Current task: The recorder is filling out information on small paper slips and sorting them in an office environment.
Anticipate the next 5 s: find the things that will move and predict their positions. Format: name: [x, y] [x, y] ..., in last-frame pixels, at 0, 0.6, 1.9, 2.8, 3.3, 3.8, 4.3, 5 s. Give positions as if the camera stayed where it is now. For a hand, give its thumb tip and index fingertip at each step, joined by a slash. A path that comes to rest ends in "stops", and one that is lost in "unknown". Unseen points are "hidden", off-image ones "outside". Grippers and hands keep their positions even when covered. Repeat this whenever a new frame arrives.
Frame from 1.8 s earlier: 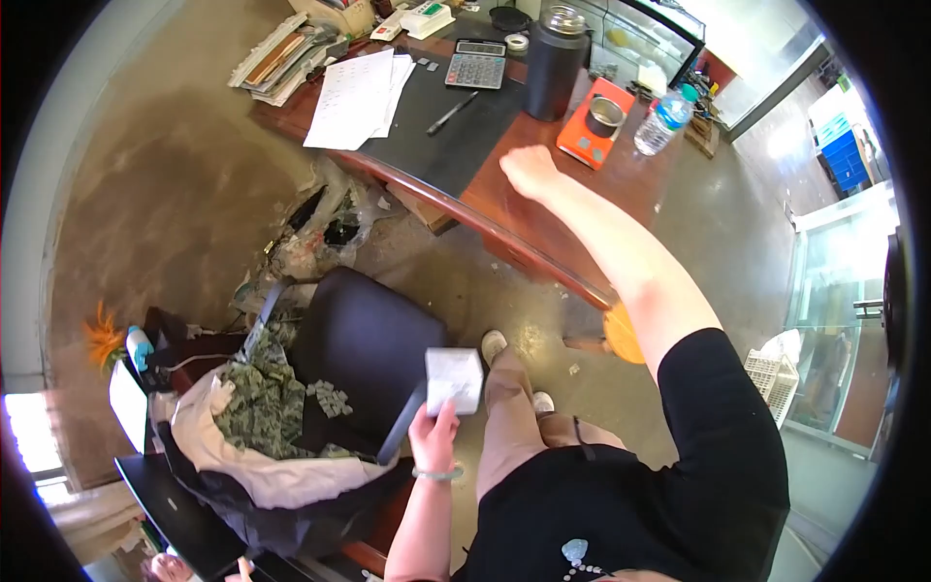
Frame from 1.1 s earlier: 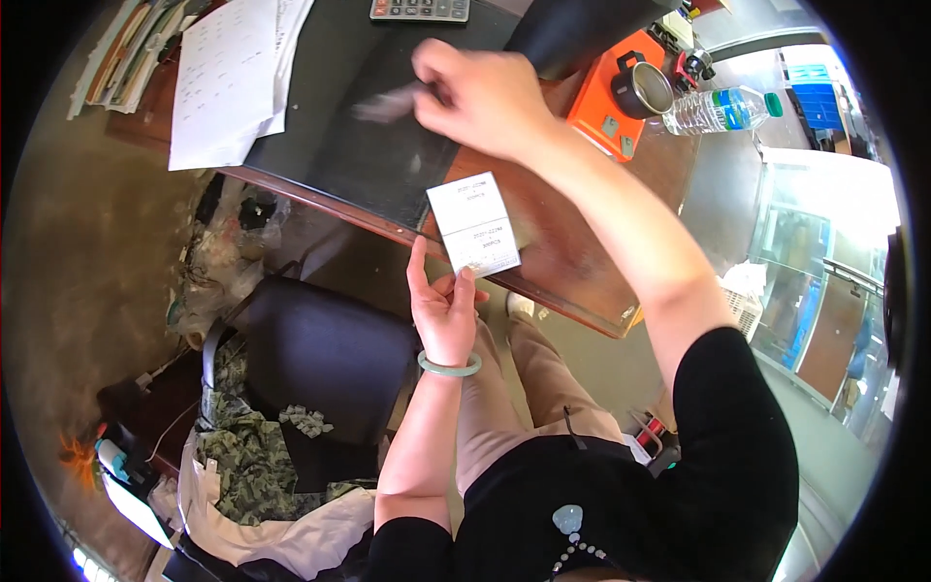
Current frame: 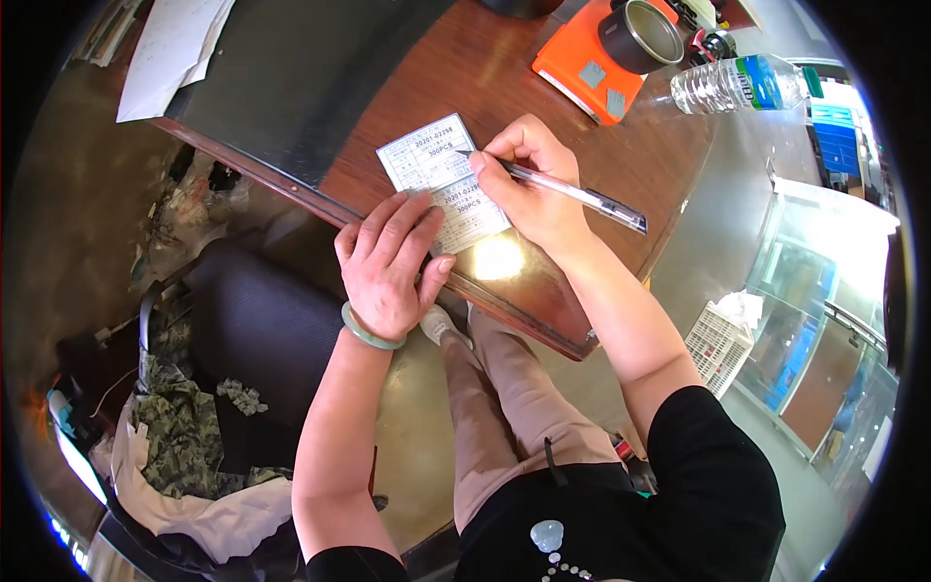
clear pen with black cap: [556, 185] [554, 191] [570, 188] [549, 197] [532, 201] stops
right hand: [475, 162]/[493, 160] [472, 162]/[501, 171] [486, 164]/[516, 176] [468, 175]/[497, 186] [452, 181]/[487, 189] unknown

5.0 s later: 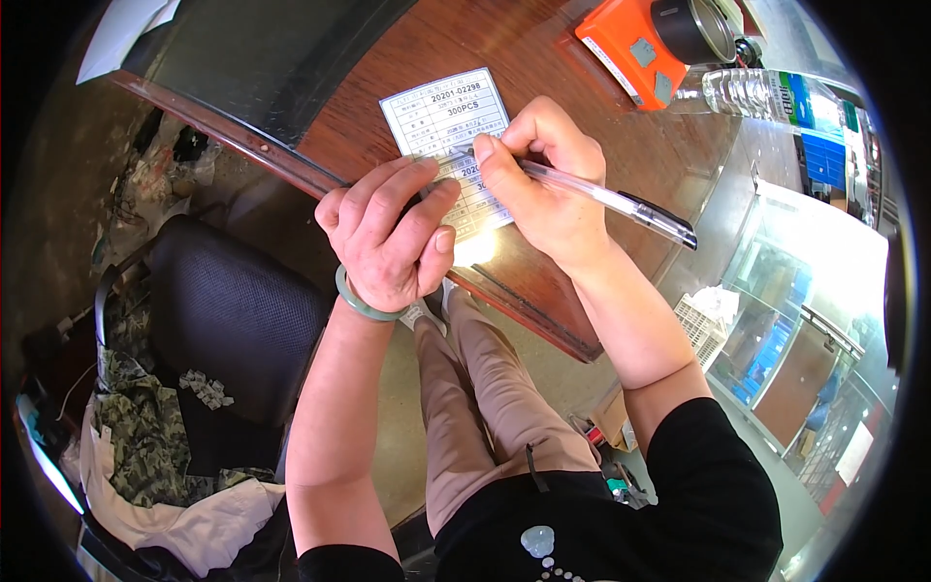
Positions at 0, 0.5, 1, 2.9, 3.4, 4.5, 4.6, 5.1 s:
clear pen with black cap: [577, 183] [581, 184] [590, 181] [591, 175] [594, 177] [597, 182] [598, 181] [622, 161]
right hand: [476, 145]/[514, 162] [476, 146]/[519, 164] [488, 142]/[527, 160] [486, 140]/[528, 158] [485, 143]/[528, 161] [491, 142]/[530, 160] [491, 141]/[527, 160] [530, 124]/[560, 143]

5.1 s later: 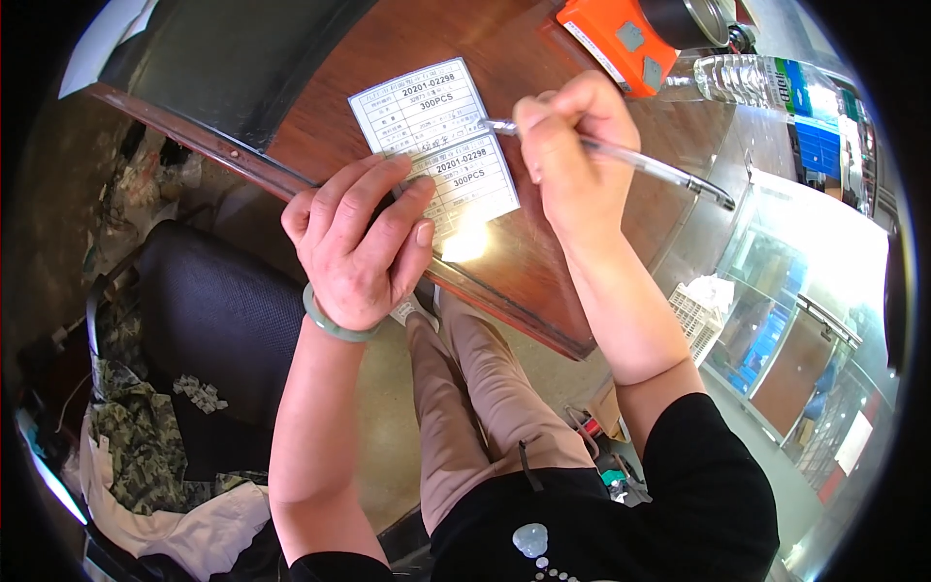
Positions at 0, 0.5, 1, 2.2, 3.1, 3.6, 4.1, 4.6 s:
clear pen with black cap: [611, 151] [601, 135] [593, 172] [603, 173] [574, 168] [562, 168] stops
white printed paper slip: [433, 148] [407, 100] [396, 91] stops
left hand: [424, 214]/[424, 185] [384, 194]/[381, 145] [434, 235]/[425, 180] [431, 236]/[424, 179] [435, 231]/[430, 182] stops
right hand: [511, 114]/[543, 134] [518, 102]/[539, 98] [480, 123]/[519, 147] [488, 132]/[524, 154] [456, 142]/[499, 157] [444, 142]/[483, 156] stops

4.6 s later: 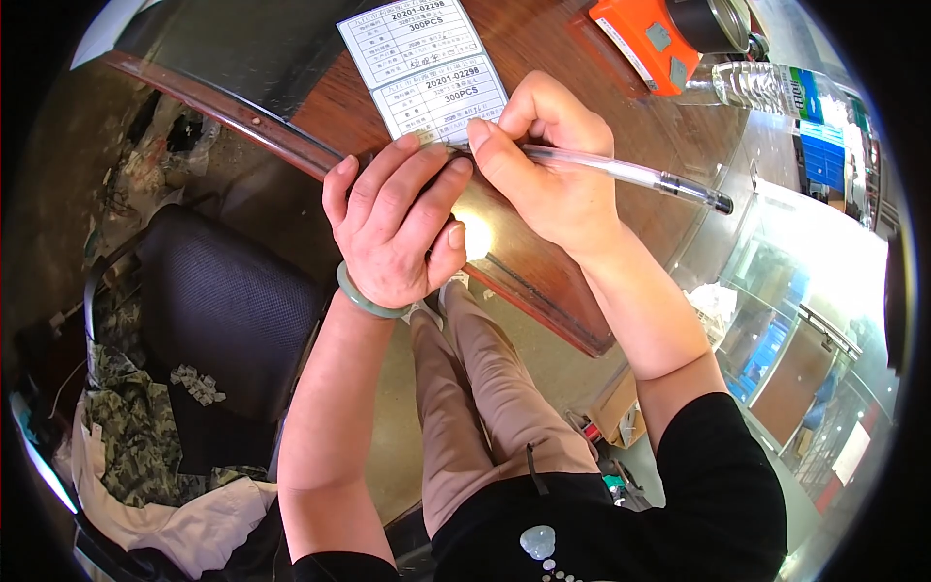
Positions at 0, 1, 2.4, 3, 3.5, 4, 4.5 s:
clear pen with black cap: [596, 163] [600, 161] [610, 156] [611, 153] [610, 152] [612, 153] [616, 156]
right hand: [476, 129]/[517, 146] [481, 123]/[520, 143] [486, 124]/[526, 140] [486, 123]/[533, 141] stops

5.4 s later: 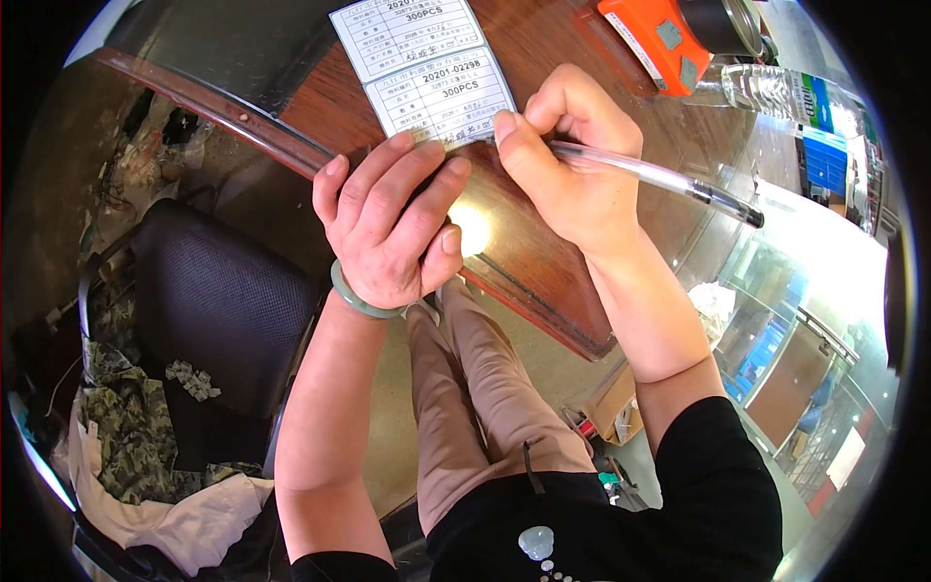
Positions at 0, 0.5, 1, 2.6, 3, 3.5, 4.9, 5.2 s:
clear pen with black cap: [630, 164] [640, 151] [604, 191] outside outside outside outside outside
white printed paper slip: [425, 64] [425, 64] [451, 107] outside outside outside outside outside
left hand: [457, 217]/[458, 166] [460, 215]/[459, 164] [447, 266]/[453, 241] outside outside outside [310, 566]/[314, 562] [312, 564]/[316, 560]
right hand: [494, 119]/[545, 142] [514, 108]/[556, 134] [544, 124]/[529, 97] outside outside outside stops

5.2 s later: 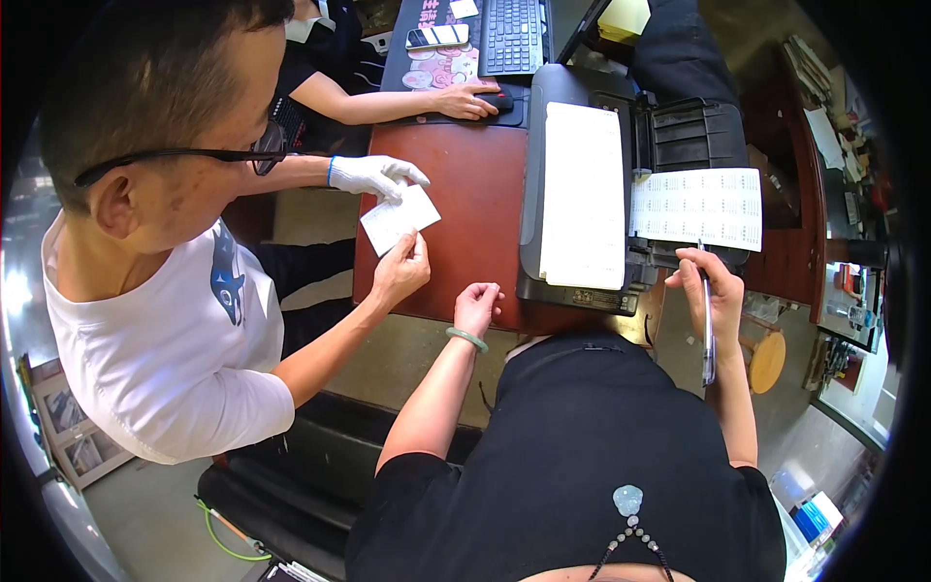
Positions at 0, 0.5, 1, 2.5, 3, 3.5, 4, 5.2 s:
clear pen with black cap: [707, 313] [708, 315] [709, 317] [746, 347] [752, 348] [750, 337] [752, 339] [837, 386]
white printed paper slip: [464, 9] [464, 9] [464, 9] [464, 9] [464, 9] [464, 9] [464, 9] [776, 374]
left hand: [495, 283]/[497, 290] [495, 283]/[497, 290] [495, 287]/[498, 294] [462, 38]/[453, 33] [466, 43]/[457, 39] [460, 53]/[453, 49] [384, 60]/[432, 60] [797, 387]/[797, 371]

